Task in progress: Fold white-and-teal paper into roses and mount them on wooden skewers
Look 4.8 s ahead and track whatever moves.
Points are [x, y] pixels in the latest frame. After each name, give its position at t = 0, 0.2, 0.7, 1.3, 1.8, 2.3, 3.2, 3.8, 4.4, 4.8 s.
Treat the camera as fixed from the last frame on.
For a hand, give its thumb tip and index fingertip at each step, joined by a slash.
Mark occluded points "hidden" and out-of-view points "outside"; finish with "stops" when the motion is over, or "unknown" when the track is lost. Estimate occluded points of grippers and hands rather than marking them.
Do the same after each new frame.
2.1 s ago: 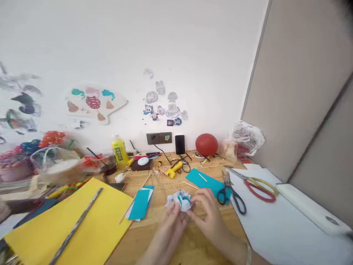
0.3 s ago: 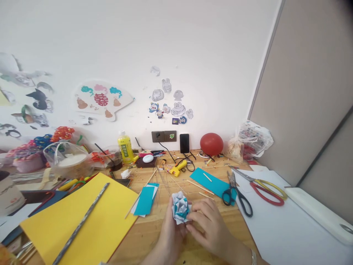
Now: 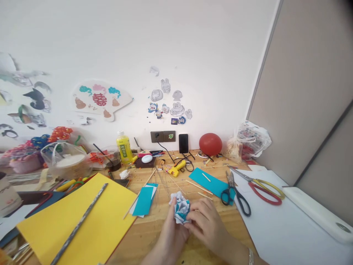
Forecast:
teal-and-white paper rose: [182, 211] [180, 211] [180, 212] [182, 212] [181, 212] [181, 215] [179, 219] [181, 223] [183, 227] [183, 228]
left hand: [177, 200]/[186, 203] [177, 200]/[185, 202] [177, 198]/[184, 203] [179, 200]/[186, 201] [176, 199]/[185, 199] [178, 202]/[185, 203] [177, 201]/[181, 205] [183, 203]/[185, 210] [186, 200]/[188, 211] [186, 200]/[191, 210]
right hand: [187, 221]/[188, 222] [188, 219]/[187, 222] [188, 217]/[185, 224] [191, 214]/[189, 217] [189, 217]/[187, 222] [188, 220]/[187, 218] [184, 240]/[182, 223] [187, 220]/[183, 223] stops

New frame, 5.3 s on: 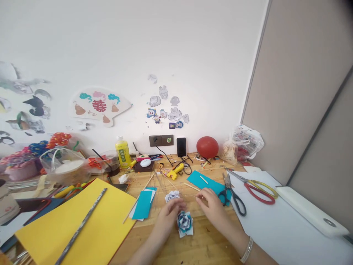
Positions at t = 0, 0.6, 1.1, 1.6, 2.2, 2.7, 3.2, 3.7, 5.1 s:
teal-and-white paper rose: [185, 223] [186, 223] [185, 223] [184, 216] [184, 217] [184, 219] [184, 218] [184, 215] [182, 216]
left hand: [185, 206]/[184, 202] [185, 238]/[191, 213] [184, 240]/[182, 209] [169, 208]/[172, 190] [182, 224]/[187, 207] [181, 225]/[188, 207] [182, 225]/[188, 207] [179, 231]/[184, 204] [180, 224]/[182, 201]
right hand: [199, 198]/[197, 201] [187, 219]/[187, 216] [188, 231]/[187, 226] [190, 223]/[185, 221] [189, 218]/[187, 219] [189, 217]/[187, 219] [189, 215]/[187, 215] [194, 206]/[192, 209] [185, 222]/[181, 208]

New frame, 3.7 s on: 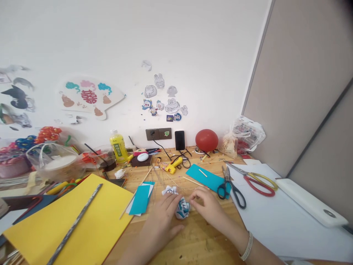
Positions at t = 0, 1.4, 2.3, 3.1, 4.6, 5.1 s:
teal-and-white paper rose: [183, 209] [181, 210] [180, 200] [181, 203] [184, 199] [185, 201]
left hand: [178, 225]/[183, 198] [178, 218]/[180, 196] [180, 213]/[177, 190] [182, 213]/[179, 196] stops
right hand: [192, 200]/[191, 203] [184, 216]/[180, 203] [186, 202]/[182, 196] [185, 207]/[184, 201] [187, 206]/[178, 196] [187, 214]/[179, 196]

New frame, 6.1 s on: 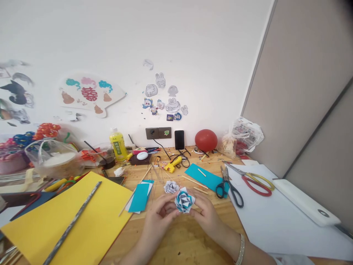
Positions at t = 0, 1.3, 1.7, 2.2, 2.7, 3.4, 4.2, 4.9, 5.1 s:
teal-and-white paper rose: [184, 200] [184, 201] [184, 199] [183, 198] [183, 199] [176, 205] [178, 203] [173, 211] [173, 209]
left hand: [181, 212]/[178, 197] [180, 209]/[183, 194] [178, 208]/[183, 193] [178, 207]/[182, 195] [178, 208]/[183, 196] [174, 211]/[178, 200] [175, 202]/[171, 192] [170, 190]/[169, 180] [169, 190]/[166, 178]
right hand: [186, 211]/[180, 192] [186, 208]/[182, 187] [186, 206]/[182, 185] [188, 204]/[179, 188] [186, 204]/[180, 202] [195, 196]/[188, 191] [205, 190]/[201, 190] [179, 220]/[177, 205] [183, 212]/[181, 206]

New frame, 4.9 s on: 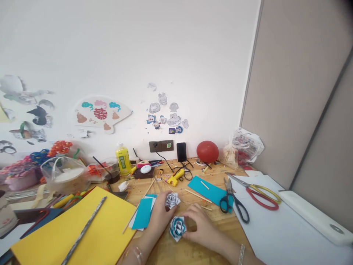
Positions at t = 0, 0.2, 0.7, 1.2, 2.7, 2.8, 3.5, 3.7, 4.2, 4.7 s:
teal-and-white paper rose: [178, 227] [178, 225] [176, 223] [173, 224] [187, 199] [184, 201] [185, 203] [179, 208] [179, 212] [180, 214]
white paper rose: [172, 200] [171, 199] [170, 194] [167, 193] [175, 203] [175, 206] [169, 205] stops
left hand: [173, 205]/[172, 193] [172, 204]/[170, 192] [169, 194]/[167, 190] [164, 191]/[170, 194] [174, 208]/[174, 195] [173, 211]/[174, 196] [178, 214]/[181, 198] [175, 215]/[179, 199] [178, 217]/[181, 202] [179, 218]/[183, 203]
right hand: [184, 238]/[181, 221] [188, 229]/[185, 222] [180, 235]/[178, 210] [173, 243]/[172, 207] [190, 207]/[188, 193] [190, 208]/[187, 196] [187, 212]/[187, 196] [183, 220]/[184, 201] [188, 208]/[187, 213] [190, 211]/[188, 217]

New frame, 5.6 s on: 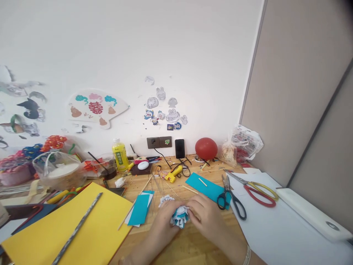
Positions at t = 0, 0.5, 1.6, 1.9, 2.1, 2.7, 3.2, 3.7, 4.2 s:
left hand: [176, 221]/[187, 206] [177, 221]/[187, 206] [179, 221]/[185, 206] [180, 222]/[185, 206] [181, 216]/[178, 194] [184, 219]/[182, 204] [184, 224]/[185, 208] [182, 221]/[185, 208] [185, 222]/[184, 208]
right hand: [190, 209]/[185, 213] [188, 206]/[188, 211] [187, 205]/[189, 212] [187, 205]/[190, 212] [188, 203]/[190, 208] [186, 209]/[189, 217] stops

